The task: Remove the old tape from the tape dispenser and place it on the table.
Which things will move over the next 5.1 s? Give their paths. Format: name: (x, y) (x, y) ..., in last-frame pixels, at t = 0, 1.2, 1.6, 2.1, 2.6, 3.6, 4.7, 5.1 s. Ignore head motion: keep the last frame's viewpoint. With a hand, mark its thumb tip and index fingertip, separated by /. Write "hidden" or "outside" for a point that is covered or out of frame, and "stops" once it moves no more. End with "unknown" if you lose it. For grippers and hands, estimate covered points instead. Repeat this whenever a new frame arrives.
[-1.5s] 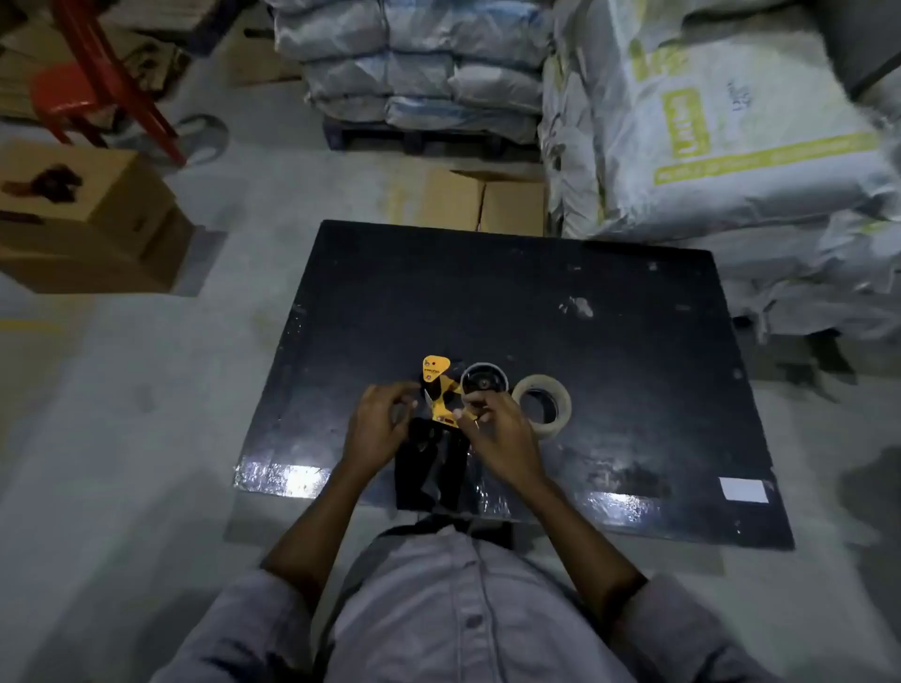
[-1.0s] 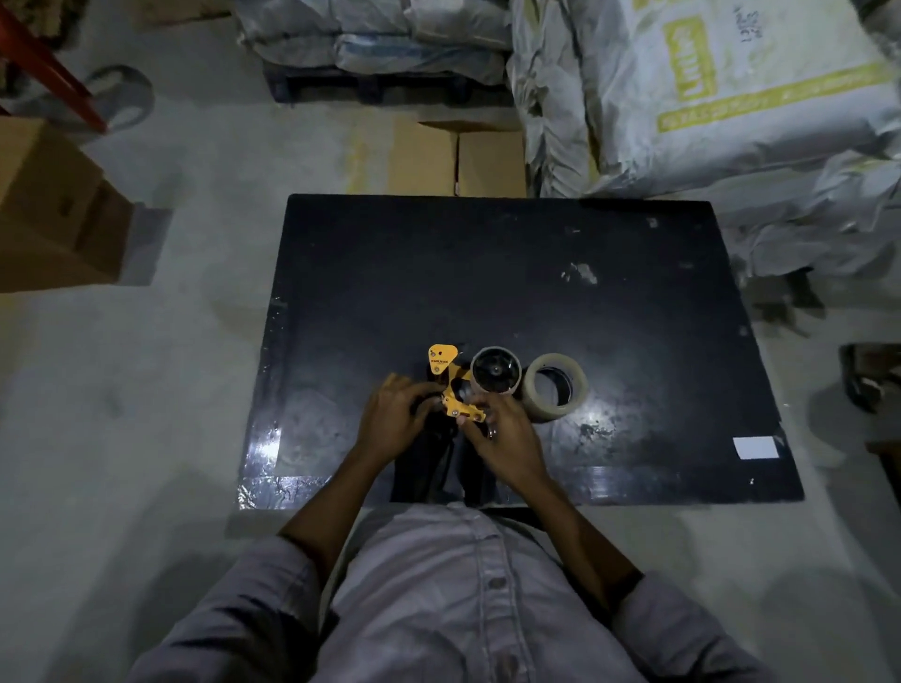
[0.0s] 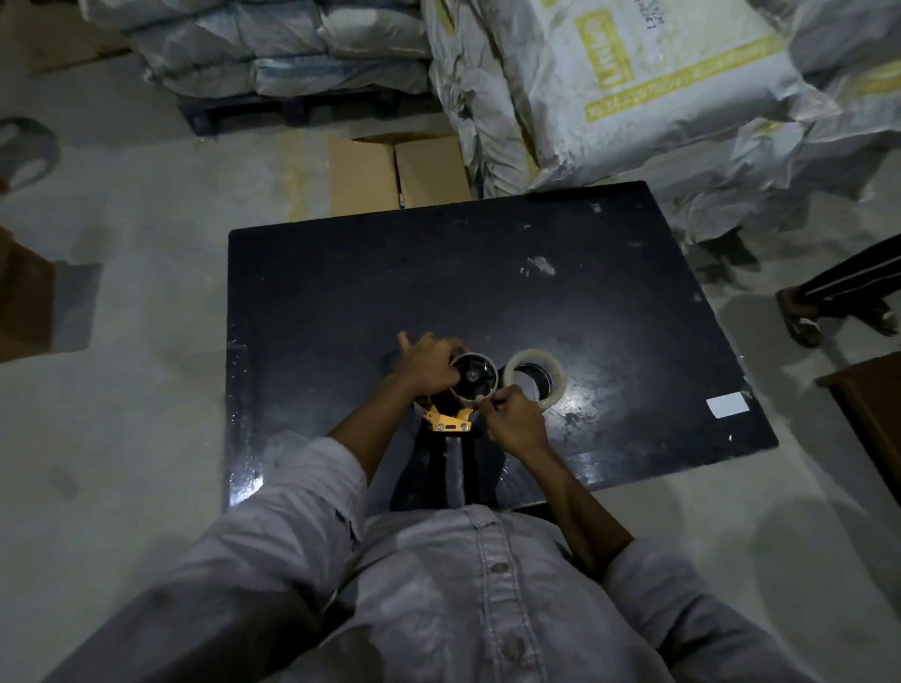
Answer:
yellow and black tape dispenser: (449, 403) (424, 420) stops
nearly empty tape roll: (473, 376) (441, 388) (442, 389) (443, 390) (442, 390) (439, 386) (444, 379) (488, 371)
left hand: (452, 368)/(462, 353) (437, 381)/(423, 385) (431, 382)/(425, 377) (434, 384)/(428, 384) (437, 383)/(426, 376) (434, 376)/(418, 377) (436, 378)/(430, 375) (442, 361)/(431, 346)
right hand: (480, 390)/(490, 401) (440, 384)/(461, 380) (443, 381)/(459, 379) (445, 383)/(462, 378) (444, 382)/(459, 382) (444, 380)/(462, 374) (449, 368)/(456, 363) (498, 356)/(503, 358)

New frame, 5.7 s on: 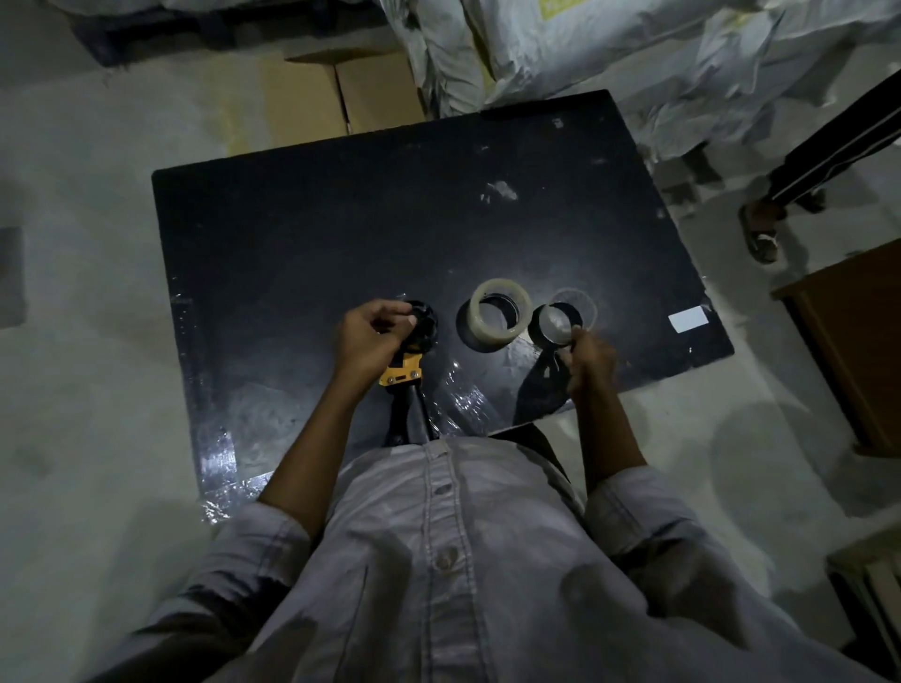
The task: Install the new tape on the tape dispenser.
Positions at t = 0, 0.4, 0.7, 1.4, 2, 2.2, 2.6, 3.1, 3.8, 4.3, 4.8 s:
full roll of clear tape: (500, 311) (500, 311) (498, 310) (429, 293) (424, 284) (426, 292) (418, 300) (420, 315) (426, 316) stops
left hand: (408, 318)/(406, 309) (418, 319)/(416, 310) (408, 320)/(407, 313) (397, 288)/(395, 287) (391, 288)/(397, 293) (395, 292)/(394, 289) (385, 303)/(389, 287) (388, 302)/(398, 303) (394, 300)/(398, 297) (395, 305)/(396, 301) (406, 307)/(404, 301)
right hand: (571, 324)/(569, 332) (488, 309)/(526, 264) (477, 332)/(508, 272) (412, 332)/(439, 247) (432, 317)/(452, 251) (447, 289)/(457, 260) (446, 306)/(456, 270) (448, 327)/(463, 301) (462, 326)/(465, 298) (469, 304)/(468, 297) (455, 314)/(461, 306)

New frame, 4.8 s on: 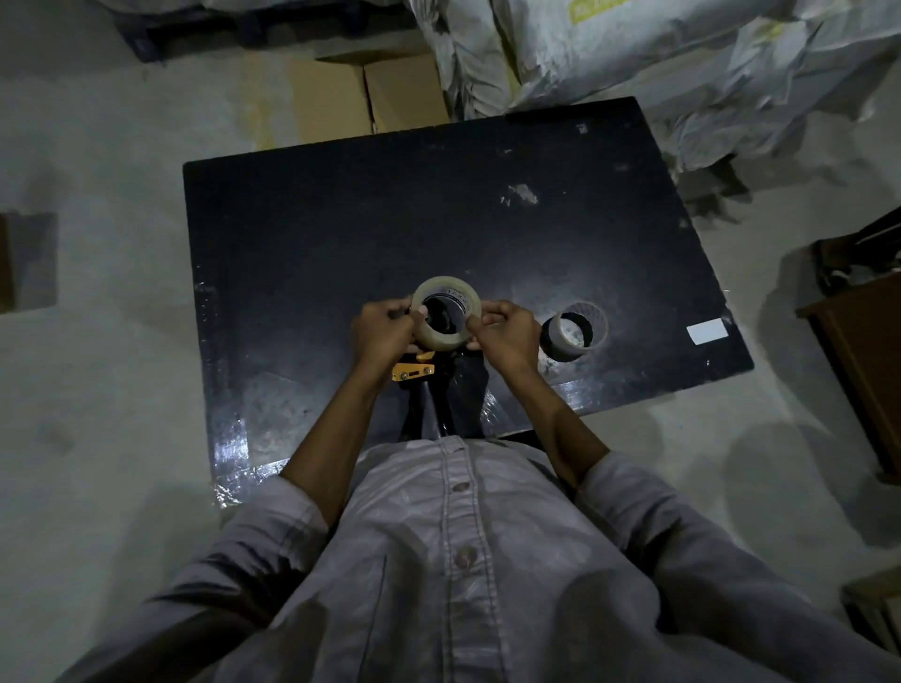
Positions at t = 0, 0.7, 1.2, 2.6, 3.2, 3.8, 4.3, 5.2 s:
full roll of clear tape: (445, 313) (426, 312) stops
left hand: (421, 305)/(420, 299) (404, 305)/(397, 308) (405, 306)/(399, 311) (400, 315)/(395, 301) (403, 318)/(394, 307) (407, 331)/(393, 317) (400, 330)/(383, 314) (367, 351)/(366, 350)
right hand: (469, 315)/(476, 306) (448, 308)/(456, 300) (449, 305)/(456, 297) (412, 336)/(453, 281) (415, 343)/(454, 284) (423, 356)/(456, 297) (419, 349)/(448, 292) (415, 371)/(413, 353)

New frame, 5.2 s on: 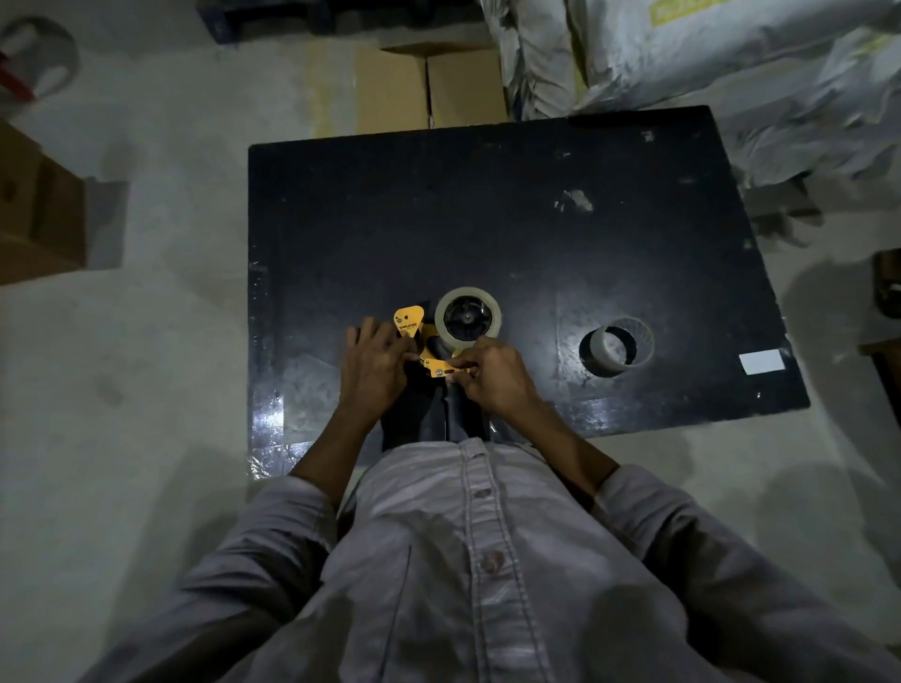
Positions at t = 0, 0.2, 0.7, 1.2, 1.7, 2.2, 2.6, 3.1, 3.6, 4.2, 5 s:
left hand: (405, 345)/(405, 344) (397, 360)/(404, 361) (421, 317)/(414, 325) (441, 322)/(439, 305) (437, 342)/(438, 339) (430, 348)/(430, 339) (434, 341)/(427, 332) (443, 342)/(434, 337) (433, 342)/(430, 341) (428, 339)/(421, 339) (421, 351)/(412, 346)
right hand: (450, 370)/(450, 351) (451, 370)/(452, 353) (452, 373)/(457, 353) (498, 346)/(499, 320) (497, 345)/(496, 309) (507, 352)/(496, 322) (513, 353)/(509, 316) (512, 357)/(505, 308) (452, 357)/(465, 344) (449, 367)/(469, 350) (452, 370)/(474, 356)

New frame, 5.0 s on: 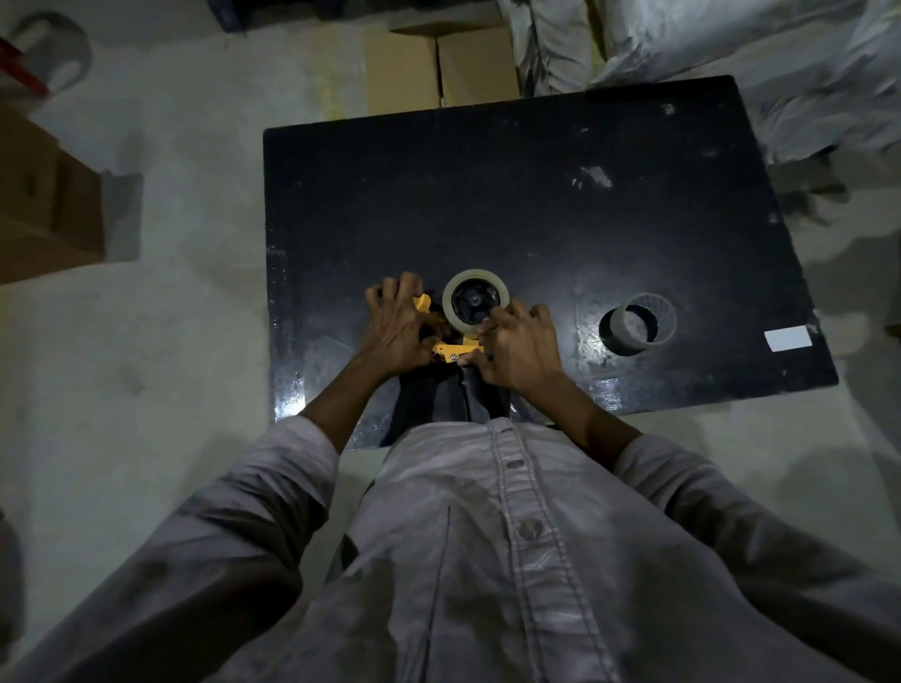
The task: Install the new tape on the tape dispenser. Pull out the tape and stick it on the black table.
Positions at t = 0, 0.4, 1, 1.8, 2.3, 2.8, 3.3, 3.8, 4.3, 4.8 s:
yellow and black tape dispenser: (452, 337) (445, 344) (436, 343) (432, 345) stops
full roll of clear tape: (476, 300) (464, 306) (451, 304) (442, 305) (427, 301) stops
left hand: (439, 332)/(430, 327) (429, 346)/(428, 343) (418, 347)/(419, 342) (392, 380)/(390, 377) (383, 378)/(387, 370) (395, 389)/(396, 379) (394, 387)/(394, 377) (395, 391)/(395, 381) (392, 383)/(392, 377) (371, 366)/(396, 384)
right hand: (471, 350)/(492, 336) (459, 356)/(488, 335) (450, 381)/(479, 403) (450, 377)/(483, 392) (465, 367)/(490, 373) (436, 371)/(464, 316) (438, 381)/(455, 315) (419, 374)/(459, 316) (458, 369)/(479, 317) (461, 315)/(466, 371)

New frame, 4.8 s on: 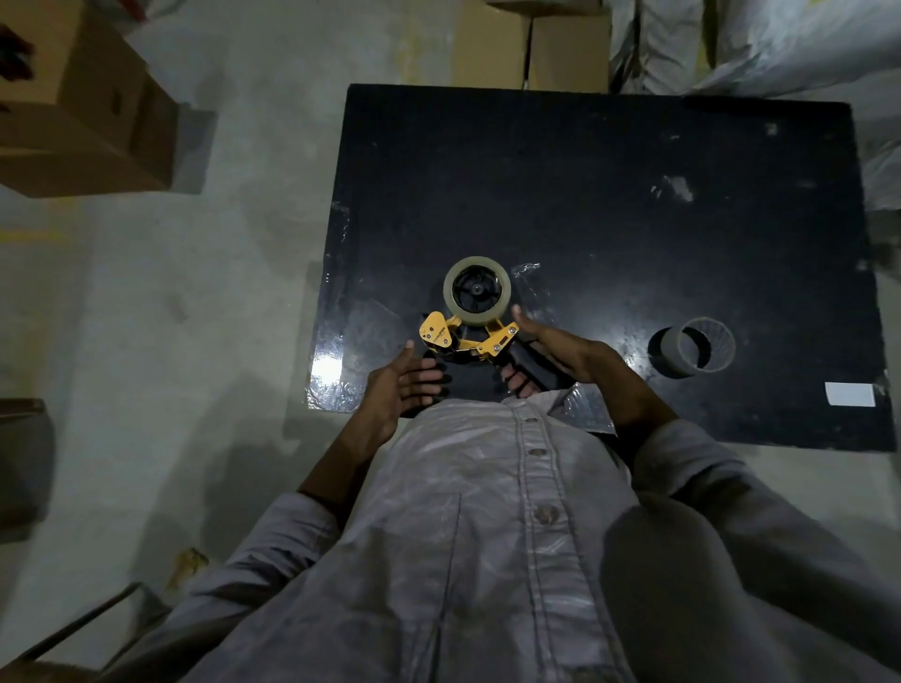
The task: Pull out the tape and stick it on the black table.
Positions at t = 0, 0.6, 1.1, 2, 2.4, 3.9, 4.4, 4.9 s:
yellow and black tape dispenser: (474, 332) (467, 330) (488, 313) (498, 360) (486, 388) (489, 407) (517, 408) (513, 401)
full roll of clear tape: (477, 289) (479, 288) (509, 273) (520, 323) (505, 352) (501, 373) (535, 370) (530, 354)
left hand: (413, 338)/(433, 361) (401, 345)/(417, 360) (440, 318)/(430, 292) (441, 352)/(442, 346) (426, 379)/(426, 377) (380, 384)/(391, 388) (383, 365)/(383, 355) (386, 360)/(389, 354)
right hand: (513, 305)/(505, 361) (487, 322)/(482, 357) (513, 306)/(496, 354) (527, 354)/(507, 404) (514, 382)/(497, 433) (517, 398)/(503, 453) (545, 401)/(529, 455) (542, 391)/(532, 450)

